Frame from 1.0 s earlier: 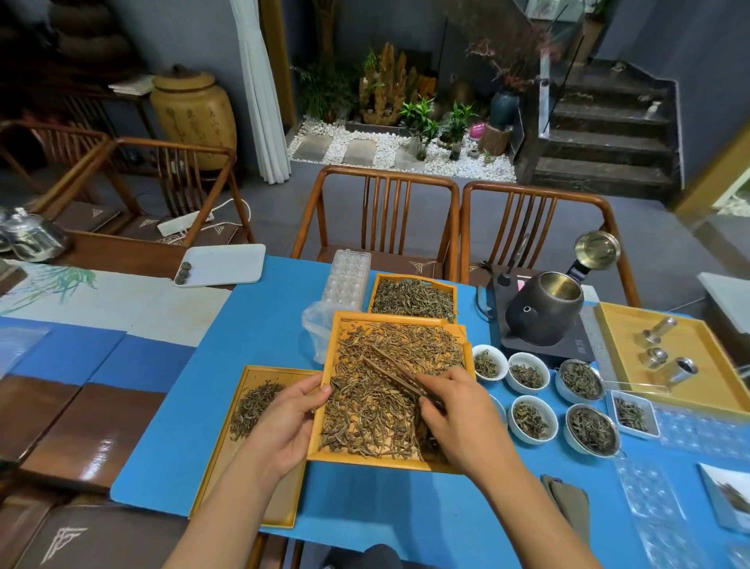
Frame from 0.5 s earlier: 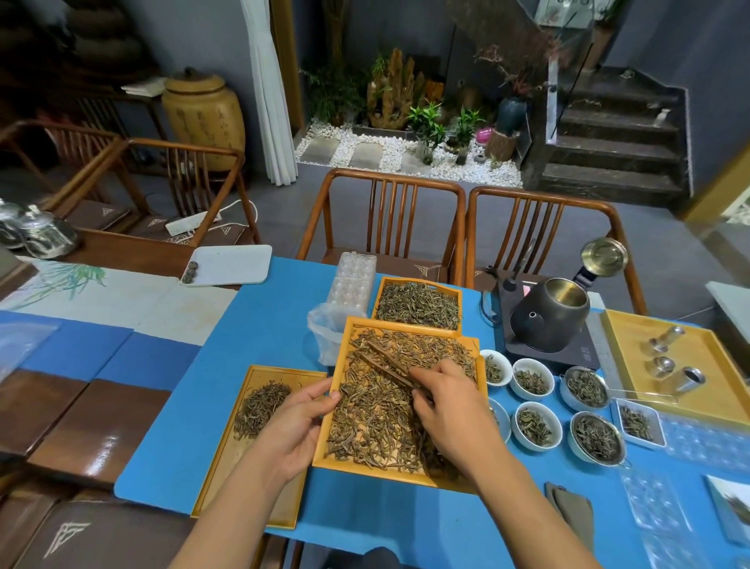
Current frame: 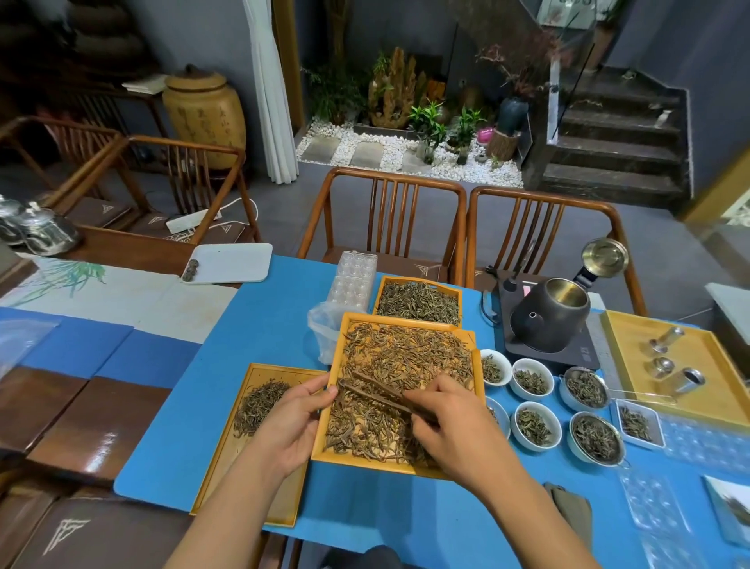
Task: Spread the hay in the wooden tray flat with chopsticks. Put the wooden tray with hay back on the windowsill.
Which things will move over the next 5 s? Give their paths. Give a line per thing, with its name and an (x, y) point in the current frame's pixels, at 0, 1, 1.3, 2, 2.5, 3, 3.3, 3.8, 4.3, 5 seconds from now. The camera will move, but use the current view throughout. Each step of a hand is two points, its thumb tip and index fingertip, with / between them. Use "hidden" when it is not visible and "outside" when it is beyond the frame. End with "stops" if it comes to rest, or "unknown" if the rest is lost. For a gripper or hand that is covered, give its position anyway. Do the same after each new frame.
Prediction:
square wooden tray of dried leaves: (401, 394) (400, 390) (392, 396) (366, 418) (359, 405) (252, 366) (101, 392) outside hidden hidden
wooden chopstick-like tongs: (389, 395) (506, 363) (512, 415) (461, 470) (460, 478) hidden hidden hidden hidden hidden
left hand: (336, 395)/(348, 381) (336, 397)/(348, 381) (328, 409)/(338, 393) (310, 439)/(313, 426) (298, 427)/(306, 410) (171, 400)/(171, 369) outside outside unknown
right hand: (412, 410)/(398, 387) (516, 396)/(508, 377) (518, 439)/(515, 430) (466, 494)/(469, 498) (440, 402)/(429, 402) (321, 343)/(314, 328) (194, 342)/(185, 332) outside unknown

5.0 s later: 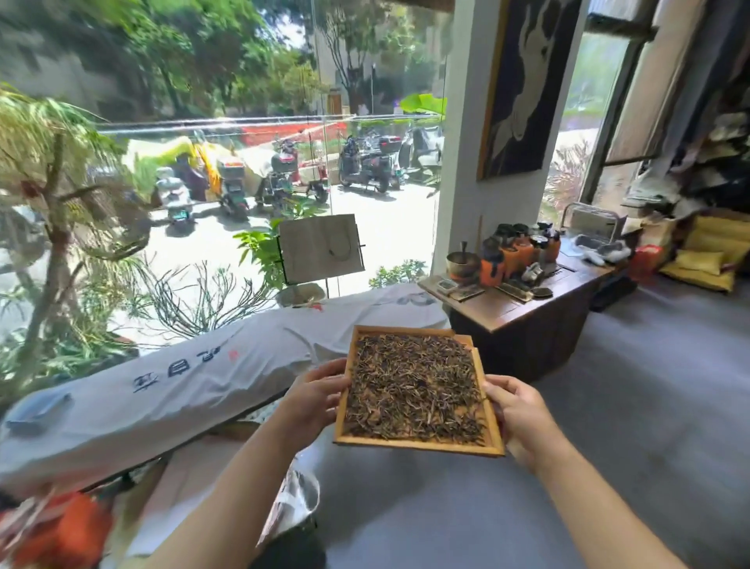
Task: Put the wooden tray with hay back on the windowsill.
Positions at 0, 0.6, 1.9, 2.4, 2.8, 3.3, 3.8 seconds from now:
square wooden tray of dried leaves: (417, 388) (496, 294) (548, 240) (516, 260) (511, 294) (496, 305) (493, 306)
left hand: (351, 385)/(358, 367) (453, 288)/(454, 280) (519, 240)/(521, 235) (500, 263)/(494, 259) (501, 303)/(493, 296) (485, 311)/(478, 306) (480, 315)/(472, 312)
right hand: (481, 384)/(478, 383) (544, 291)/(539, 293) (575, 238)/(572, 238) (534, 258)/(532, 257) (525, 289)/(521, 289) (512, 299)/(507, 299) (508, 297)/(504, 297)

